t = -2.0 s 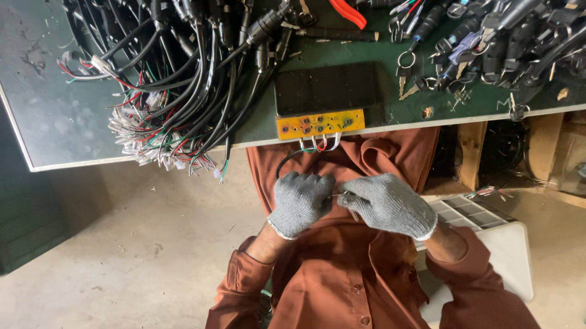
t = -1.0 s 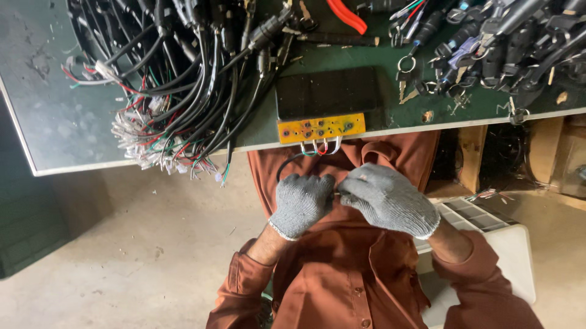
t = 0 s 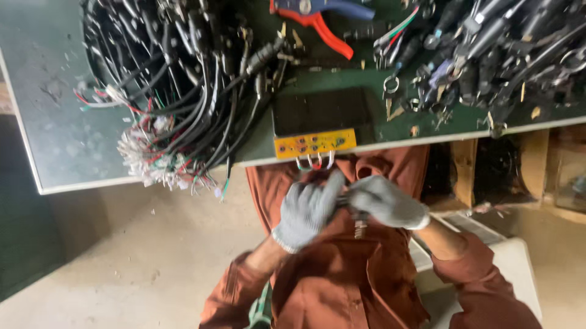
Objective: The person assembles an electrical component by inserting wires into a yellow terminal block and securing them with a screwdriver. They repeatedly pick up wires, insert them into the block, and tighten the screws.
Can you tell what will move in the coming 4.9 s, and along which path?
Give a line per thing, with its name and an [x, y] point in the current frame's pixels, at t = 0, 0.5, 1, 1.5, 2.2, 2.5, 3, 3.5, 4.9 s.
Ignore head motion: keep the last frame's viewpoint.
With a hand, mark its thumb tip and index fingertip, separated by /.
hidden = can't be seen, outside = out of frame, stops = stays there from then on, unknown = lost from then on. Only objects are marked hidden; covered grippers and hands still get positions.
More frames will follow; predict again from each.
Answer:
black ignition switch with cable and keys: [341, 200] [191, 32] hidden hidden hidden hidden hidden hidden hidden
black ignition switch with cable and keys: hidden hidden [405, 48] [417, 218] [322, 179] [329, 179] [330, 177] [325, 176] [324, 175]
left hand: [335, 197]/[336, 171] [205, 108]/[192, 81] [217, 107]/[196, 84] [240, 129]/[213, 106] [329, 183]/[325, 169] [332, 185]/[334, 175] [318, 175]/[322, 169] [323, 164]/[319, 180] [310, 166]/[313, 169]
right hand: [354, 198]/[355, 207] [415, 12]/[415, 11] outside/[401, 43] [405, 214]/[403, 223] [339, 190]/[337, 165] [337, 176]/[338, 166] [358, 168]/[353, 164] [335, 170]/[332, 172] [335, 160]/[333, 168]

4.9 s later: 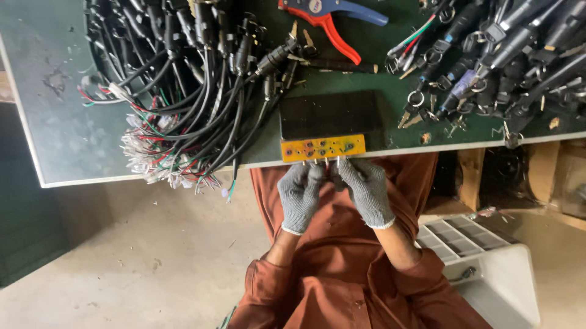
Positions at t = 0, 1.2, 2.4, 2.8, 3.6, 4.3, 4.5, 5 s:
black ignition switch with cable and keys: [330, 177] [316, 176] [314, 174] [327, 186] [345, 226] [326, 203] [331, 205] [383, 239]
left hand: [316, 168]/[319, 170] [313, 169]/[311, 171] [310, 170]/[312, 174] [323, 168]/[314, 170] [354, 230]/[342, 201] [331, 198]/[336, 197] [336, 201]/[334, 201] [357, 249]/[363, 223]
right hand: [341, 162]/[339, 170] [319, 170]/[322, 172] [321, 168]/[321, 173] [313, 171]/[315, 167] [353, 243]/[353, 241] [352, 201]/[350, 194] [365, 208]/[356, 202] [388, 241]/[387, 234]

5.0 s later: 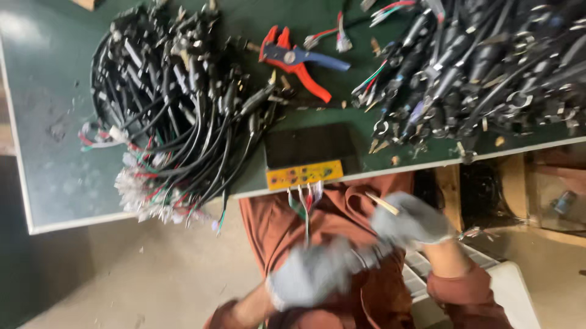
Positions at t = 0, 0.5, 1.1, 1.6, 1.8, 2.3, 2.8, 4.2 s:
black ignition switch with cable and keys: [366, 257] [195, 80] hidden hidden hidden hidden hidden hidden
black ignition switch with cable and keys: hidden hidden [403, 6] [301, 218] [309, 226] [333, 211] [323, 210] [308, 207]
left hand: [344, 270]/[347, 243] [219, 141]/[205, 121] [219, 144]/[208, 126] [299, 213]/[266, 183] [304, 215]/[290, 187] [326, 214]/[328, 209] [315, 209]/[319, 207] [301, 197]/[300, 199]
right hand: [371, 258]/[369, 252] [369, 53]/[371, 48] outside/[390, 4] [299, 238]/[309, 239] [316, 232]/[320, 234] [341, 199]/[330, 200] [335, 195]/[326, 199] [314, 199]/[314, 198]

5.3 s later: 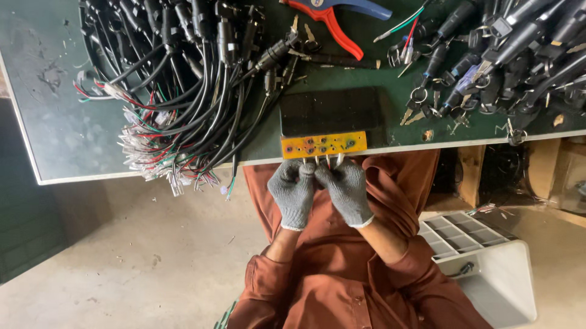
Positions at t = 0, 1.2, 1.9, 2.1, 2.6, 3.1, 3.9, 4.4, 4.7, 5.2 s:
black ignition switch with cable and keys: [318, 177] [408, 181] [317, 203] [328, 205] [332, 206] [202, 47] [150, 50] stops
black ignition switch with cable and keys: [435, 62] [435, 62] [435, 62] [435, 62] [435, 62] [383, 133] [318, 222] [339, 179] [339, 175] [336, 182]
left hand: [308, 162]/[309, 167] [321, 164]/[313, 160] [320, 202]/[327, 200] [335, 206]/[333, 203] [336, 205]/[329, 203] [249, 129]/[225, 99] [297, 199]/[299, 170] [339, 182]/[338, 174] [329, 177]/[328, 168] [329, 170]/[328, 171]
right hand: [317, 168]/[319, 169] [409, 182]/[404, 179] [377, 198]/[374, 185] [346, 204]/[343, 193] [351, 215]/[349, 212] [421, 105]/[419, 90] [317, 216]/[314, 195] [346, 180]/[343, 163] [358, 168]/[347, 168] [342, 172]/[338, 172]

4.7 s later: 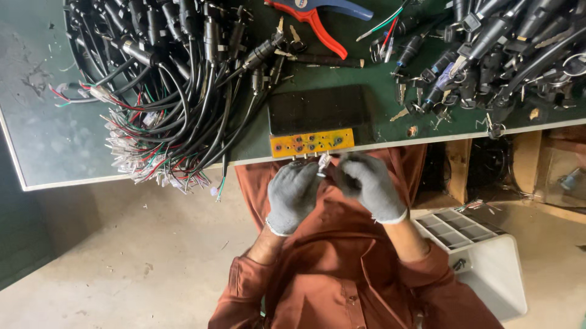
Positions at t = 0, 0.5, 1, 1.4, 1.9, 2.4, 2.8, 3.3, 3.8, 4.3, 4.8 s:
black ignition switch with cable and keys: [330, 174] [327, 181] [327, 178] [324, 177] [319, 178] [311, 178] [309, 177] [370, 160] [332, 214] [331, 200] [333, 191]
left hand: [319, 175]/[317, 166] [319, 169]/[318, 170] [318, 165]/[315, 172] [312, 163]/[310, 169] [310, 160]/[306, 169] [298, 164]/[297, 168] [299, 161]/[301, 163] [317, 164]/[306, 159] [284, 165]/[283, 167] [311, 135]/[314, 122] [279, 157]/[269, 147]
right hand: [347, 166]/[337, 166] [332, 171]/[328, 171] [331, 160]/[331, 158] [330, 162]/[328, 162] [320, 164]/[323, 166] [309, 165]/[310, 167] [309, 160]/[310, 161] [357, 143]/[358, 139] [335, 225]/[352, 223] [339, 203]/[344, 199] [346, 189]/[345, 189]

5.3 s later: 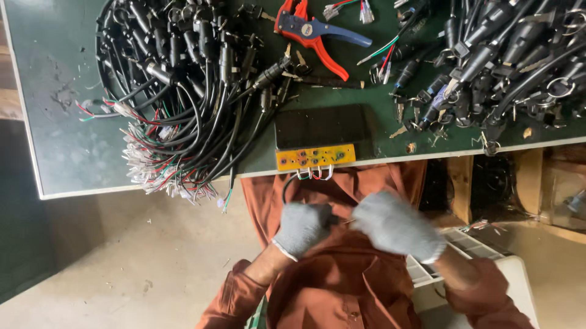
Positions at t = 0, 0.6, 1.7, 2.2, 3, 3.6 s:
black ignition switch with cable and keys: [328, 219] [320, 220] [326, 222] [329, 224] [339, 229] [377, 218]
left hand: [331, 219]/[324, 217] [324, 216]/[329, 211] [316, 178]/[309, 184] [331, 228]/[329, 225] [323, 237]/[327, 217] [365, 245]/[360, 191]
right hand: [354, 226]/[359, 223] [360, 204]/[359, 202] [332, 227]/[338, 221] [338, 226]/[347, 224] [358, 203]/[371, 230] [389, 200]/[373, 205]

